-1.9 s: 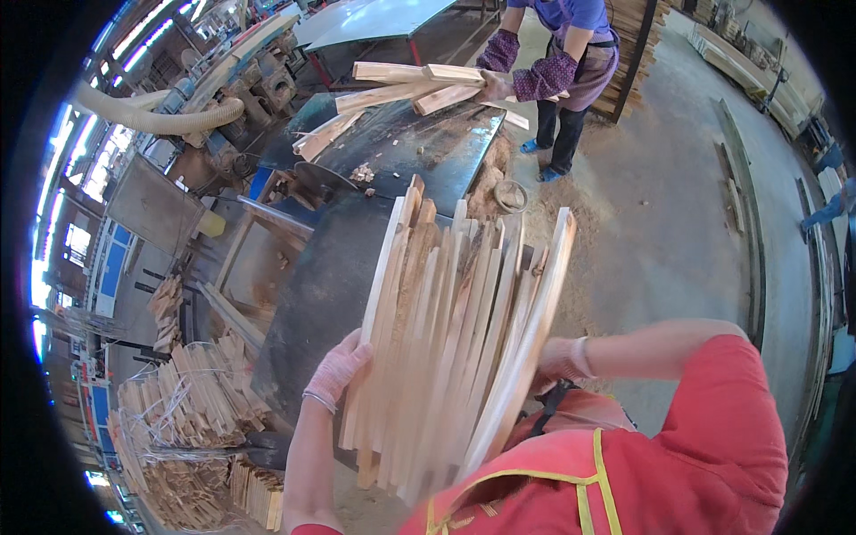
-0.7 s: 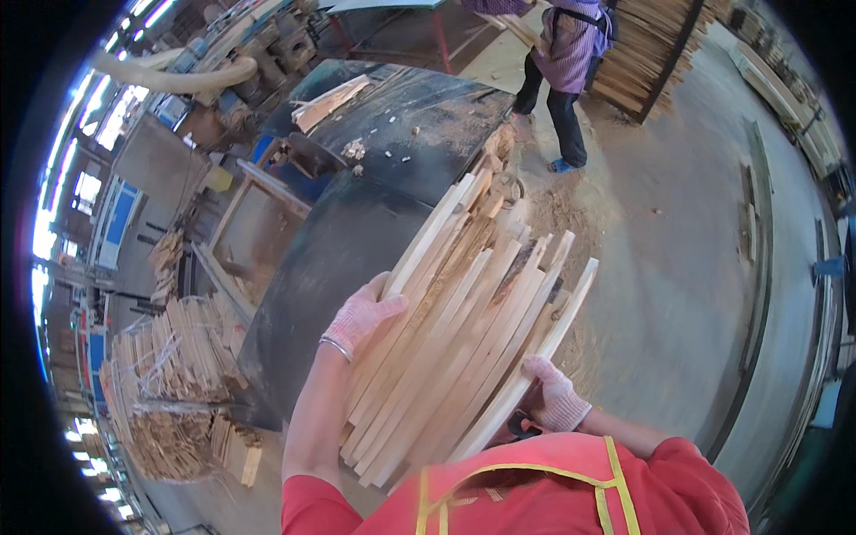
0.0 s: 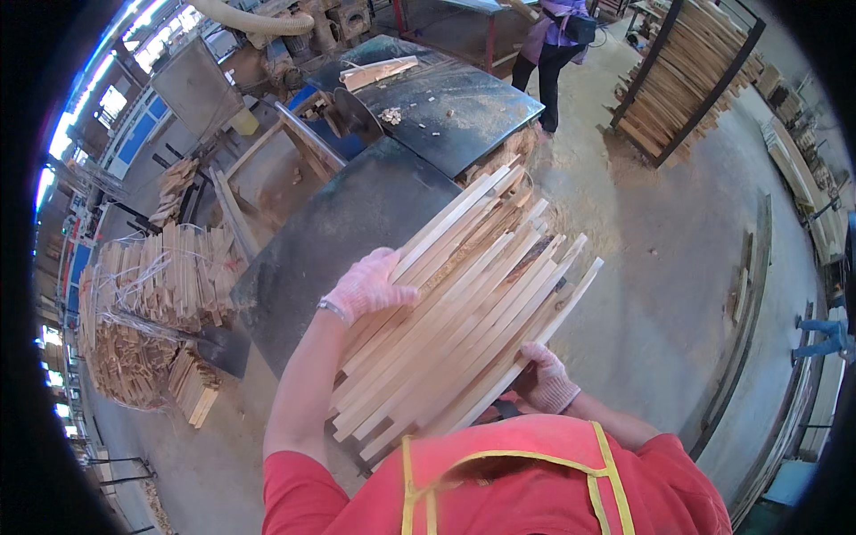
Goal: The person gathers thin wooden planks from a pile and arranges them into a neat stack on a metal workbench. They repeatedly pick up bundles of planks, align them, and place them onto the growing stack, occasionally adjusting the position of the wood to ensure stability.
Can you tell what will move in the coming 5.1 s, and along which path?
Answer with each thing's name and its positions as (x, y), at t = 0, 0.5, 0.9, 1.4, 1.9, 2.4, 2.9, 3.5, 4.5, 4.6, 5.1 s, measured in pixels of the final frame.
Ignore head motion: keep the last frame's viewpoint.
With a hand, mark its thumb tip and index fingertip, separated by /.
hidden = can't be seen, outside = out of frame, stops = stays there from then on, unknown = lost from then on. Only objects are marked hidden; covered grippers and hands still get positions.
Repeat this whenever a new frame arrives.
large bundle of thin wooden planks: (457, 314) (451, 319) (446, 310) (459, 302) (457, 301) (458, 300) (457, 296) (450, 297) stops
small bunch of wooden planks: (421, 254) (406, 264) (364, 200) (411, 210) (411, 210) (412, 210) (404, 206) (379, 213) (400, 218) stops
left hand: (417, 293)/(402, 254) (384, 296)/(382, 280) (341, 246)/(332, 224) (397, 242)/(382, 208) (396, 243)/(393, 226) (385, 231)/(371, 212) (369, 232)/(361, 224) (351, 225)/(352, 228) (392, 319)/(382, 296) (381, 308)/(378, 294) (370, 303)/(371, 287)
right hand: (524, 350)/(509, 339) (520, 343)/(514, 342) (515, 355)/(497, 348) (522, 353)/(496, 351) (518, 353)/(501, 348) (519, 353)/(501, 346) (517, 355)/(496, 351) (522, 353)/(505, 351) (518, 348)/(510, 344) stops

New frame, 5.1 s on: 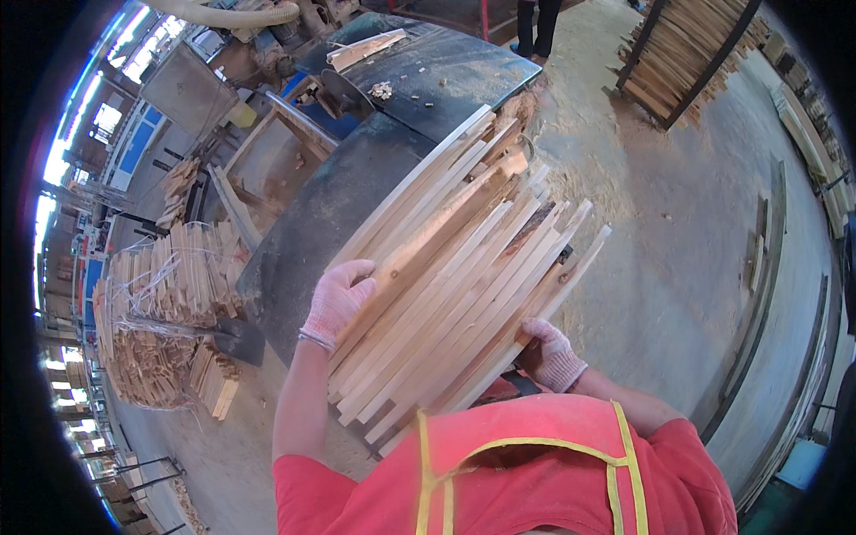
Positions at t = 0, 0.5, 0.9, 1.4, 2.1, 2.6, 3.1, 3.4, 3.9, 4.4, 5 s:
large bundle of thin wooden planks: (455, 281) (451, 280) (450, 279) (449, 275) (451, 272) (452, 270) (437, 256) (442, 254) stops
small bunch of wooden planks: hidden hidden hidden hidden (439, 283) (402, 253) (374, 166) (382, 170) (371, 171) stops
left hand: (371, 285)/(371, 269) (378, 339)/(373, 301) (377, 331)/(365, 302) (360, 215)/(349, 197) (426, 350)/(400, 289) (371, 296)/(368, 276) (359, 188)/(350, 172) (360, 181)/(362, 183) (463, 355)/(444, 298) (463, 325)/(446, 293) (450, 325)/(438, 270)

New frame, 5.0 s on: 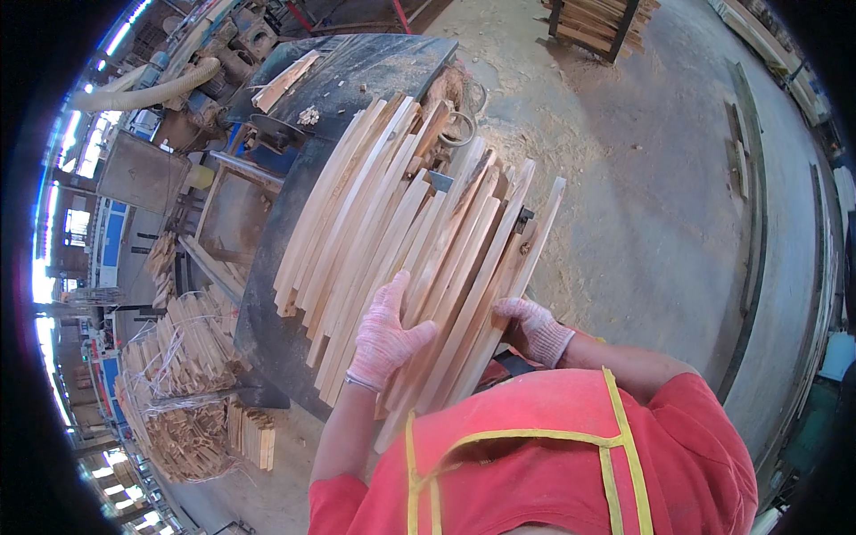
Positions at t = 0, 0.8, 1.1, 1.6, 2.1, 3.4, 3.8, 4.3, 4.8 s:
small bunch of wooden planks: (431, 288) (380, 291) (373, 281) (361, 258) (361, 250) (370, 244) (367, 248) (356, 245) (372, 244)
left hand: (429, 326)/(402, 276) (359, 314)/(396, 283) (353, 308)/(387, 277) (360, 272)/(339, 234) (383, 310)/(385, 274) (383, 294)/(366, 270) (398, 302)/(378, 270) (345, 282)/(326, 266) (379, 289)/(353, 261)

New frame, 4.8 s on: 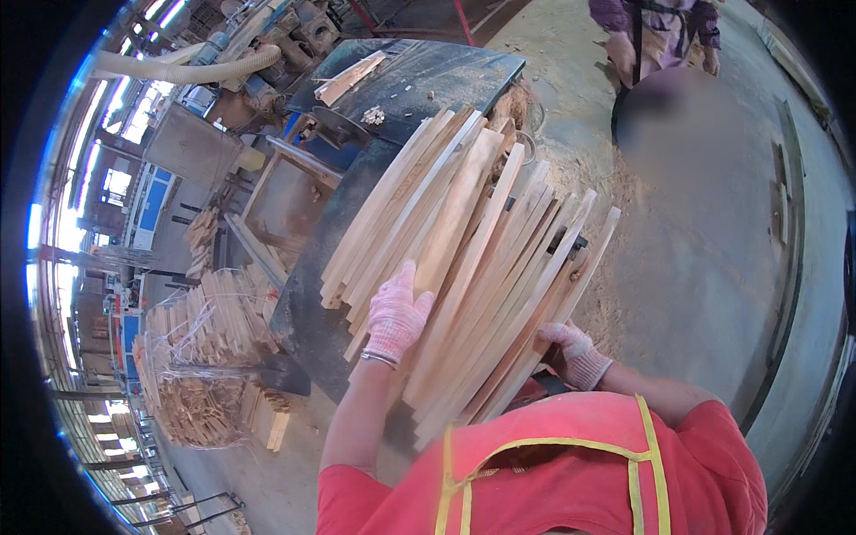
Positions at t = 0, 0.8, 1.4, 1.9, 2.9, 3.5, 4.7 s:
large bundle of thin wooden planks: (455, 274) (460, 270) (457, 275) (445, 267) (433, 262) stops
small bunch of wooden planks: (431, 254) (399, 221) (371, 196) (364, 187) hidden hidden hidden
small bunch of wooden planks: hidden hidden hidden (512, 314) (413, 278) (437, 279) (445, 240)
left hand: (428, 297)/(405, 266) (394, 284)/(366, 233) (369, 213)/(348, 189) (491, 348)/(484, 332) (415, 315)/(416, 308) (438, 317)/(422, 297) (448, 293)/(407, 261)
right hand: (540, 329)/(536, 321) (541, 333)/(536, 319) (542, 339)/(540, 327) (534, 332)/(531, 321) (540, 310)/(543, 279) (442, 226)/(446, 227) (474, 166)/(494, 144)

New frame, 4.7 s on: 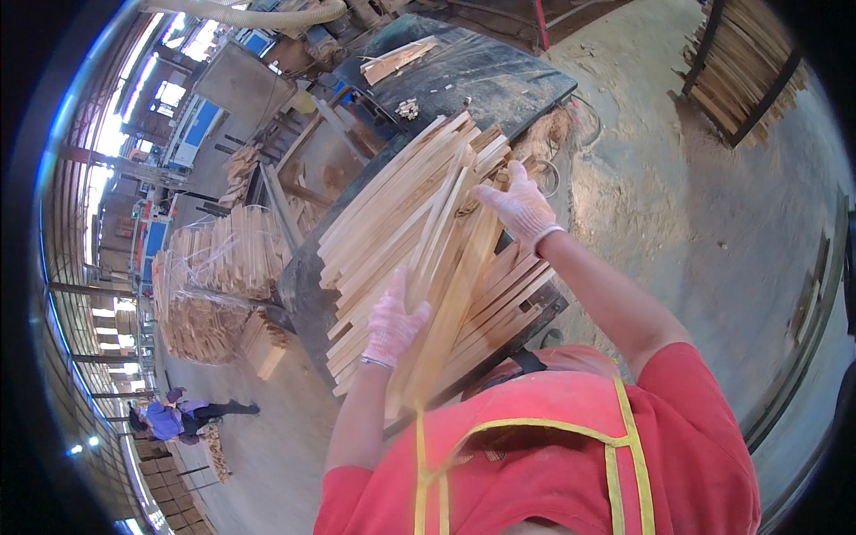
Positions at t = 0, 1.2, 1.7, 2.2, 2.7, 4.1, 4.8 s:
large bundle of thin wooden planks: (428, 261) (428, 261) (428, 261) (428, 261) (428, 261) (443, 258) (454, 251)
small bunch of wooden planks: (435, 261) (440, 271) (440, 268) (334, 202) (374, 167) (360, 178) (360, 178)
left hand: (426, 309)/(398, 269) (465, 345)/(431, 289) (443, 338)/(413, 287) (331, 243)/(315, 195) (374, 181)/(364, 160) (388, 383)/(374, 371) (377, 336)/(359, 327)
right hand: (479, 197)/(511, 174) (500, 183)/(506, 174) (513, 182)/(507, 171) (654, 238)/(656, 218) (614, 310)/(625, 290) (609, 198)/(603, 204) (489, 370)/(469, 333)

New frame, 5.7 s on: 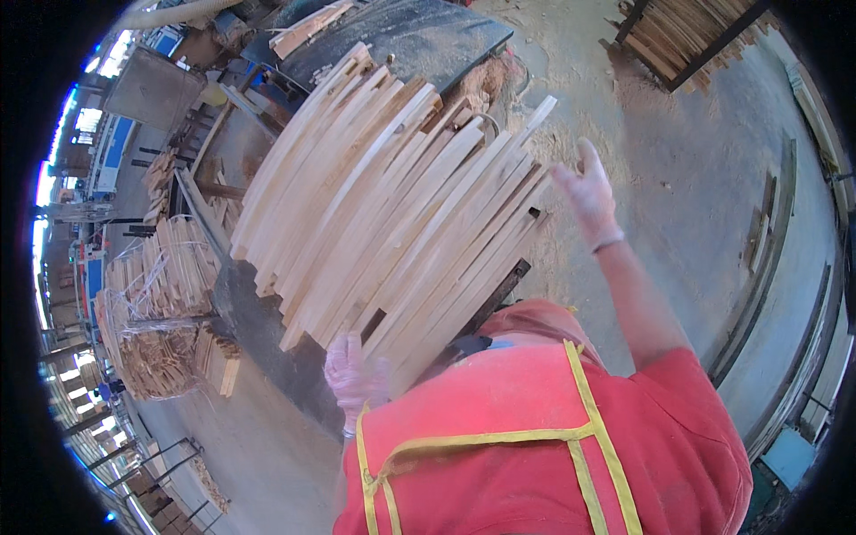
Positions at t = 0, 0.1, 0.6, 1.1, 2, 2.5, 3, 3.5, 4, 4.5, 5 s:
large bundle of thin wooden planks: (385, 221) (385, 222) (387, 218) (387, 210) (391, 213) (383, 208) (373, 202) (381, 212) (381, 202) (385, 190) (370, 184)
dark metal sliding saw table: (321, 254) (321, 254) (321, 254) (321, 254) (321, 254) (321, 254) (321, 254) (321, 254) (321, 254) (318, 242) (301, 236)
left hand: (379, 362)/(353, 337) (390, 363)/(364, 336) (406, 365)/(371, 333) (407, 356)/(372, 328) (295, 276)/(292, 285) (294, 267)/(286, 269) (257, 243)/(249, 237) (301, 305)/(293, 312) (292, 293)/(283, 294) (264, 174)/(254, 169) (254, 156)/(247, 156)
right hand: (553, 167)/(583, 141) (543, 163)/(553, 149) (555, 148)/(561, 138) (475, 337)/(442, 319) (465, 327)/(435, 313) (456, 328)/(427, 310) (453, 329)/(419, 300) (450, 322)/(426, 301) (446, 311)/(425, 294) (446, 314)/(426, 298) (403, 294)/(379, 279)

